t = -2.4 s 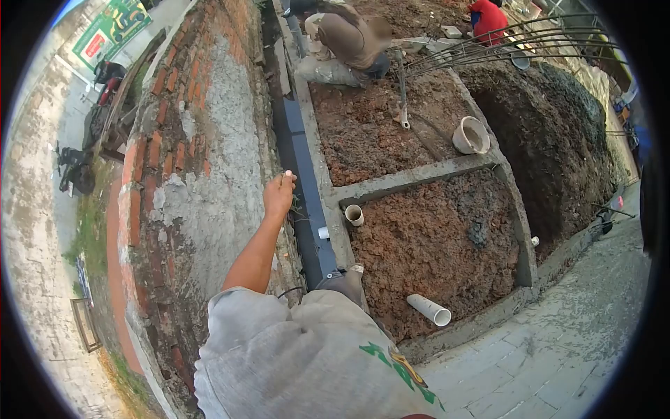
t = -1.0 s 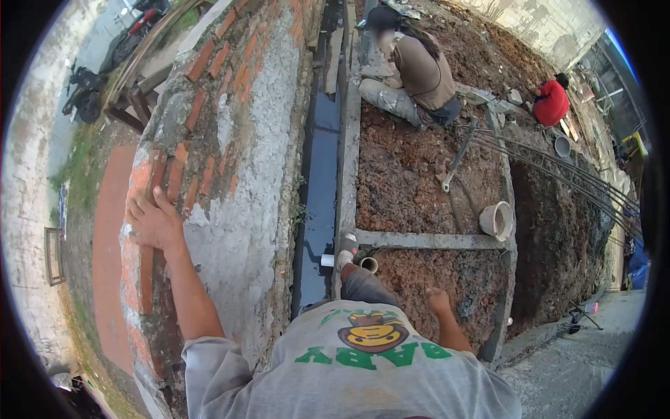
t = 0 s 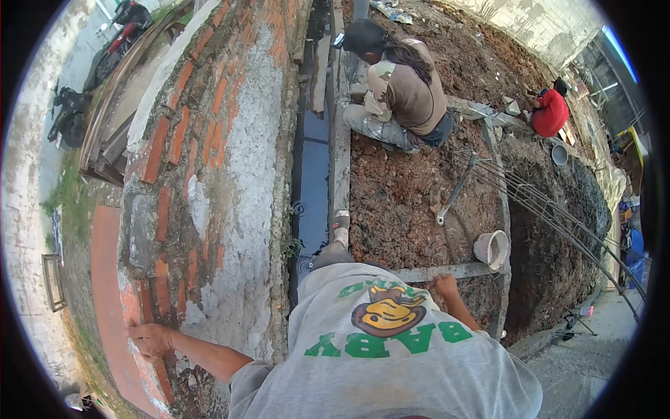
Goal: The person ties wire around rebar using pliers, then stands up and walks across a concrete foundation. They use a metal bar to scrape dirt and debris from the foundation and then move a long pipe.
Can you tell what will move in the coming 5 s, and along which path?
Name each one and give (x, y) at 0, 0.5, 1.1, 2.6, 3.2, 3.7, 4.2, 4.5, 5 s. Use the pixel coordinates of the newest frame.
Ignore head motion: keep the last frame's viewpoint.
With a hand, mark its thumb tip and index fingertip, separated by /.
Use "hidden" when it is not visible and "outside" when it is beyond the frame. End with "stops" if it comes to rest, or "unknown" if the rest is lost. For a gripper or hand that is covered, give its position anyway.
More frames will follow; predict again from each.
left hand: (125, 328)/(133, 321) (127, 325)/(131, 321) (200, 163)/(195, 159) (180, 59)/(168, 66) (189, 54)/(171, 60) stops
right hand: (435, 273)/(435, 277) (432, 252)/(430, 260) (421, 248)/(421, 249) (414, 183)/(414, 187) (415, 204)/(414, 209) (409, 186)/(408, 191) (402, 186)/(403, 189) stops

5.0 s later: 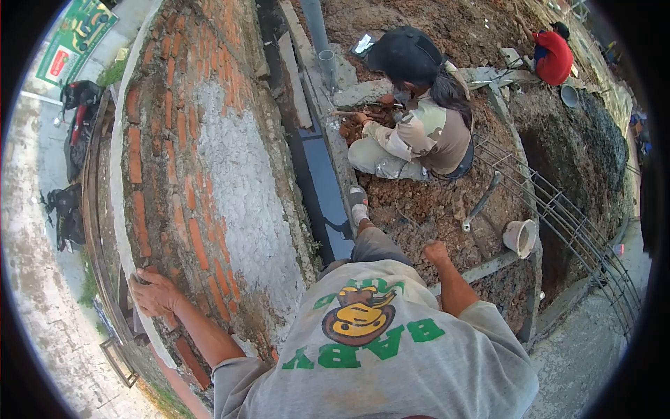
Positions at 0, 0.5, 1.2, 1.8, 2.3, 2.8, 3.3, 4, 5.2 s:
right hand: (424, 250)/(422, 252) (425, 249)/(424, 250) (424, 249)/(423, 250) (424, 248)/(425, 248) (422, 248)/(424, 248) (419, 246)/(419, 246) (422, 244)/(423, 244) (418, 242)/(418, 244) (418, 237)/(419, 237)

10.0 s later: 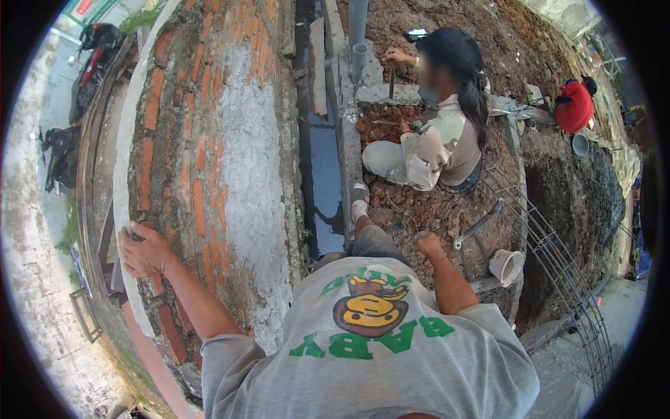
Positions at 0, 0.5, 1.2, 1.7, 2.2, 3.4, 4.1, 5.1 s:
steel chisel bar: (393, 76) (393, 76) (393, 76) (393, 76) (393, 76) (531, 54) (480, 30) (376, 38)
wooden-handled hammer: (388, 124) (388, 124) (388, 124) (388, 124) (388, 124) (388, 124) (388, 124) (481, 111)
left hand: (132, 223)/(123, 230) (132, 223)/(123, 230) (132, 223)/(122, 229) (132, 222)/(123, 229) (126, 230)/(120, 235) (523, 77)/(515, 74) (452, 47)/(442, 42) (378, 52)/(371, 55)
right hand: (418, 241)/(416, 242) (415, 245)/(415, 245) (413, 237)/(413, 235) (390, 152)/(390, 156) (424, 184)/(422, 188) (403, 201)/(404, 206) (449, 162)/(446, 163) (465, 119)/(466, 111)

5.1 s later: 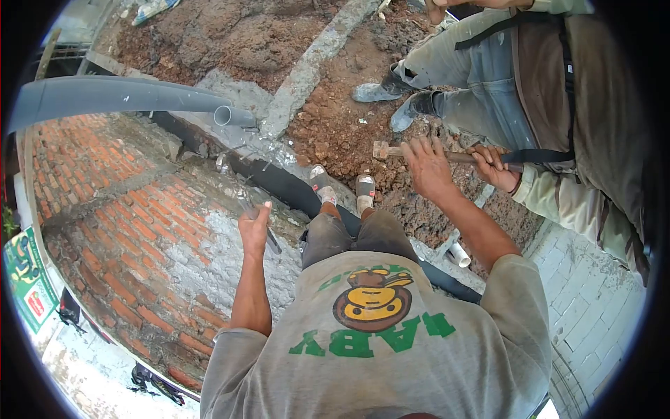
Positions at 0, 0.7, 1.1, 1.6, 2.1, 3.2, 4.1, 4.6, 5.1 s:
steel chisel bar: (250, 209) (186, 245) (194, 219) (241, 139) (282, 85) (302, 50) (278, 53) (283, 14) (270, 16)
wooden-handled hammer: (434, 155) (370, 144) (288, 85) (255, 74) (258, 84) (281, 45) (247, 50) (246, 13) (232, 15)
left hand: (268, 204)/(268, 214) (188, 225)/(194, 228) (190, 215)/(202, 211) (223, 132)/(240, 129) (319, 135)/(314, 139) (296, 130)/(299, 137) (311, 116)/(315, 120) (309, 68)/(315, 78) (322, 60)/(337, 64)
right hand: (419, 169)/(411, 150) (378, 152)/(388, 141) (313, 95)/(327, 90) (284, 83)/(286, 84) (298, 81)/(304, 75) (315, 49)/(318, 46) (295, 35)/(295, 31) outside outside

